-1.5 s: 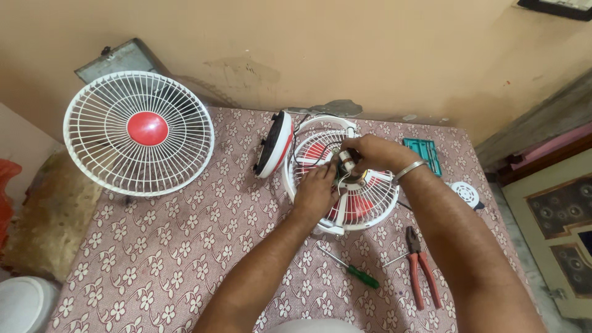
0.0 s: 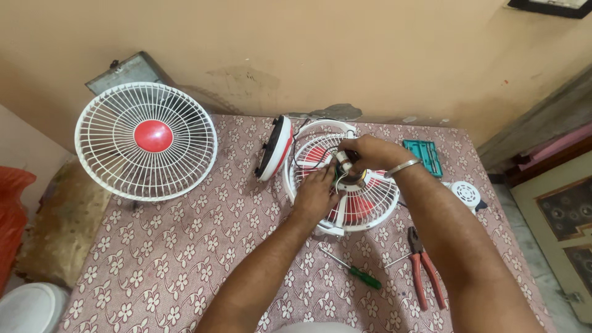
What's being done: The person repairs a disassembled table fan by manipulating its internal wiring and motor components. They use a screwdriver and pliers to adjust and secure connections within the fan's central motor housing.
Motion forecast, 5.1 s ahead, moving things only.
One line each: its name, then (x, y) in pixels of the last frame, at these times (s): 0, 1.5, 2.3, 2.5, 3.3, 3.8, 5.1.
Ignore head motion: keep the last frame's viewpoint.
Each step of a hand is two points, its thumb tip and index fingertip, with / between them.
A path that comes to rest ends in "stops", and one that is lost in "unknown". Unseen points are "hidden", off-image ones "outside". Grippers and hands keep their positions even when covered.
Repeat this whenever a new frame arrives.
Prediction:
thin white motor wire: (341, 179) (341, 179) (341, 179) (340, 180) (341, 179) (338, 178) (329, 177)
left hand: (345, 194)/(332, 158) (323, 173)/(322, 170) (327, 182)/(325, 182) (330, 187)/(327, 185) (320, 180)/(317, 180) (324, 186)/(324, 182) (323, 185)/(322, 181)
right hand: (353, 174)/(339, 152) (361, 195)/(362, 190) (348, 198)/(346, 193) (342, 195)/(341, 190) (339, 196)/(339, 188) (338, 188)/(335, 183) (333, 184)/(332, 174)

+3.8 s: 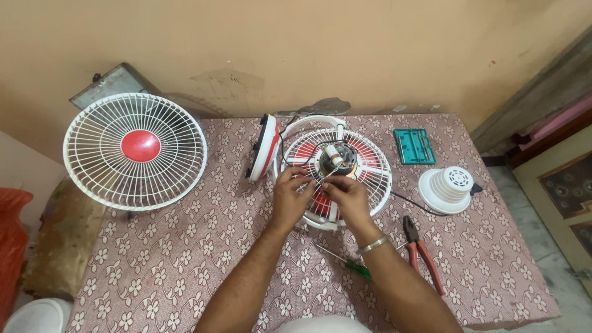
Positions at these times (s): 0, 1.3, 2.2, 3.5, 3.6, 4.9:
thin white motor wire: (328, 175) (319, 174) (316, 157) (318, 172) (317, 173) (333, 170)
left hand: (313, 184)/(313, 180) (312, 183)/(311, 179) (312, 163)/(310, 173) (313, 180)/(312, 177) (311, 181)/(311, 179) (282, 227)/(282, 219)
right hand: (327, 185)/(325, 179) (321, 181)/(320, 171) (317, 169)/(317, 164) (319, 181)/(317, 173) (320, 183)/(317, 170) (402, 257)/(419, 252)

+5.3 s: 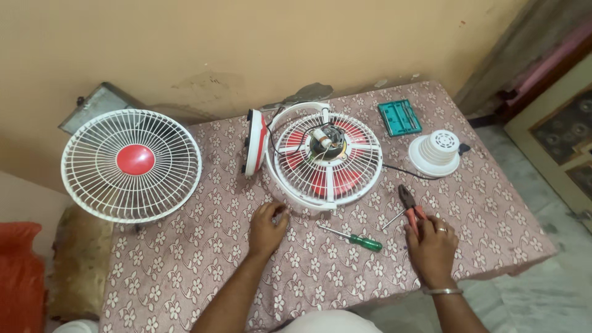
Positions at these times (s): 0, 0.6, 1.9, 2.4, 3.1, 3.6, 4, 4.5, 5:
thin black fan wire: (297, 148) (297, 148) (297, 148) (297, 148) (297, 148) (292, 139) (285, 131) (285, 137) (294, 143)
left hand: (287, 212)/(284, 207) (289, 214)/(283, 208) (289, 218)/(282, 209) (290, 218)/(282, 210) (292, 220)/(282, 211) (293, 222)/(284, 214) (293, 222)/(284, 213) (287, 208)/(282, 197) (297, 146)/(297, 138)
right hand: (406, 228)/(420, 223) (407, 226)/(420, 218) (407, 226)/(420, 221) (407, 226)/(419, 221) (373, 156)/(374, 146) (319, 118)/(314, 116) (308, 133)/(300, 122) (310, 138)/(304, 122) (309, 148)/(304, 141)

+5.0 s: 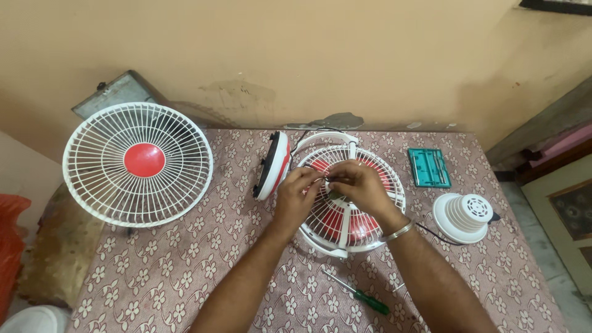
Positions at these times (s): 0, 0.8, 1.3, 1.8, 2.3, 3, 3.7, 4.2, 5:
thin black fan wire: (319, 177) (320, 178) (325, 183) (322, 179) (321, 184) (318, 192) (318, 195) (321, 195) (323, 192)
left hand: (321, 181)/(323, 172) (312, 177)/(314, 175) (322, 187)/(321, 183) (319, 185)/(319, 177) (313, 190)/(317, 182) (314, 196)/(313, 191) (315, 198)/(315, 195) (321, 199)/(320, 195) (325, 196)/(322, 188)
right hand: (333, 185)/(330, 176) (343, 181)/(338, 172) (333, 192)/(332, 180) (334, 174)/(337, 175) (345, 189)/(341, 185) (350, 276)/(348, 269) (342, 277)/(343, 272) (345, 220)/(345, 208) (341, 199)/(343, 194)

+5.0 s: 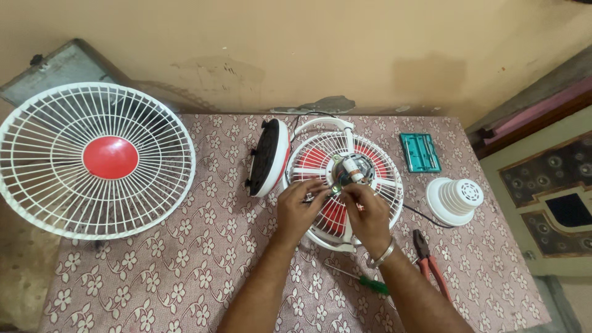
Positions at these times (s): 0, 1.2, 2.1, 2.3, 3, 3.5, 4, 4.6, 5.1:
left hand: (327, 192)/(323, 183) (339, 193)/(328, 195) (345, 195)/(344, 183) (344, 195)/(345, 184) (342, 193)/(342, 184) (344, 199)/(342, 191) (343, 199)/(341, 191) (336, 197)/(340, 187) (339, 194)/(339, 188)
right hand: (344, 194)/(347, 189) (351, 192)/(359, 193) (348, 186)/(346, 187) (354, 185)/(350, 189) (350, 189)/(350, 188) (351, 198)/(349, 180) (352, 196)/(354, 191) (359, 191)/(348, 203) (425, 282)/(441, 279)

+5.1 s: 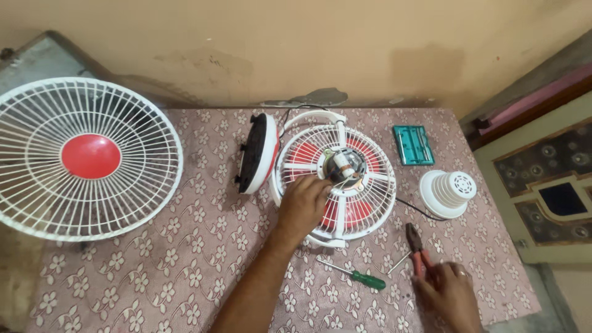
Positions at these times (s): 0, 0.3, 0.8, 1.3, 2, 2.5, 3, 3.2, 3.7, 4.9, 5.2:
red-handled pliers: (421, 257) (423, 260) (451, 240) (365, 198) (362, 192) (366, 192) (418, 210) (405, 206) (365, 189) (362, 193) (355, 197)
right hand: (414, 279)/(430, 275) (427, 281)/(432, 277) (444, 234)/(435, 234) (385, 197)/(392, 189) (380, 191)/(389, 184) (381, 189)/(391, 185) (412, 189)/(422, 176) (401, 194)/(403, 188) (381, 186)/(393, 180) (381, 187)/(387, 183) (376, 188)/(381, 182)

